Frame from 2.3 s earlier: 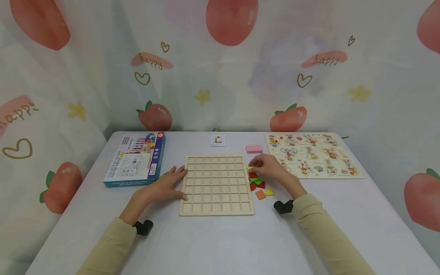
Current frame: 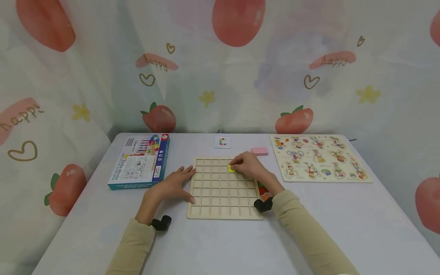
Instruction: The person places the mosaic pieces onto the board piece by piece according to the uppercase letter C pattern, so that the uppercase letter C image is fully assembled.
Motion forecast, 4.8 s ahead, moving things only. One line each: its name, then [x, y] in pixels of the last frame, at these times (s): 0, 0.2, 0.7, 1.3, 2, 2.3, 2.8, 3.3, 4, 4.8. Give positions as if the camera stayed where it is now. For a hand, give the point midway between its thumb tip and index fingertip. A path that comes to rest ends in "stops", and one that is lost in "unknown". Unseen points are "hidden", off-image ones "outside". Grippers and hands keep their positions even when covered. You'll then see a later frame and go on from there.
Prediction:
red square mosaic piece: [260, 179] [260, 179] [260, 179] [260, 179] [260, 179] [260, 178] [261, 177] [259, 173] [245, 169] [227, 168]
right hand: [238, 166] [238, 166] [243, 167] [256, 165] [266, 174] [268, 177] [269, 176] [268, 172] [253, 167] [236, 166]

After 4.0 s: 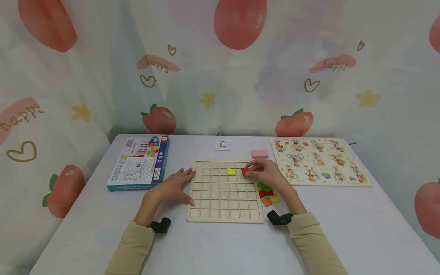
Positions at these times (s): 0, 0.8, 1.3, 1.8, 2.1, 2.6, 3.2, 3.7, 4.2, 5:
red square mosaic piece: [245, 171] [227, 170] [223, 171] stops
right hand: [253, 170] [236, 168] [231, 169] [234, 169] [243, 170] [264, 177] [273, 183] [268, 193] [268, 192] [281, 195]

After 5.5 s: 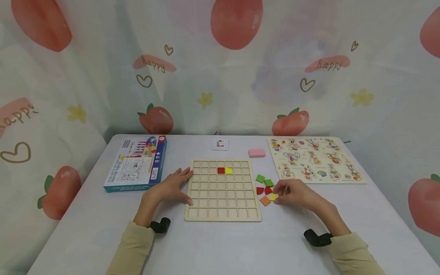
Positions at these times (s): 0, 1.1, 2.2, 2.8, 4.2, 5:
yellow mosaic piece: [274, 197] [248, 178] [215, 168] [213, 171] stops
right hand: [281, 197] [255, 178] [223, 166] [220, 168] [255, 175] [265, 176]

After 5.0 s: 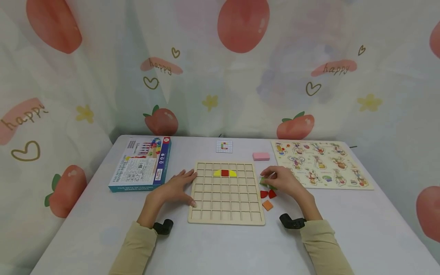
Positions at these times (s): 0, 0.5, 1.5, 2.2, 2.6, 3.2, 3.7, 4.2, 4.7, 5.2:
green square mosaic piece: [264, 181] [263, 181] [260, 176] [243, 175] [227, 174] [215, 178] stops
right hand: [269, 179] [269, 182] [267, 174] [253, 173] [236, 172] [224, 177] [224, 178] [230, 178] [248, 185] [263, 190]

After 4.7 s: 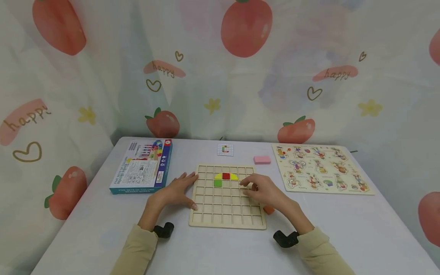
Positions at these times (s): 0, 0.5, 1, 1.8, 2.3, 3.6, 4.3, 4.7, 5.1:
green square mosaic piece: [273, 189] [273, 189] [273, 189] [272, 189] [264, 187] [237, 186] [224, 186] stops
right hand: [250, 188] [264, 193] [273, 191] [277, 190] [269, 185] [245, 185] [233, 186] stops

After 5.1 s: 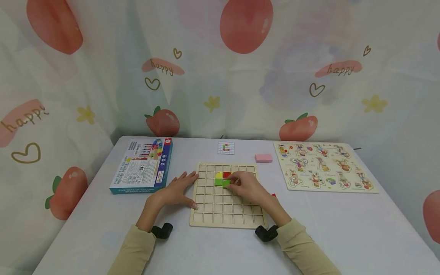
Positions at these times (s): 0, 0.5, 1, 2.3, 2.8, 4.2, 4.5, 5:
green square mosaic piece: [226, 183] [221, 189] stops
red trapezoid mosaic piece: [266, 197] [266, 197] [266, 197] [266, 197] [265, 196] [248, 184] [240, 189] [222, 193]
right hand: [234, 184] [230, 189] [226, 191] [268, 188] [271, 197] [253, 185] [245, 187] [229, 191]

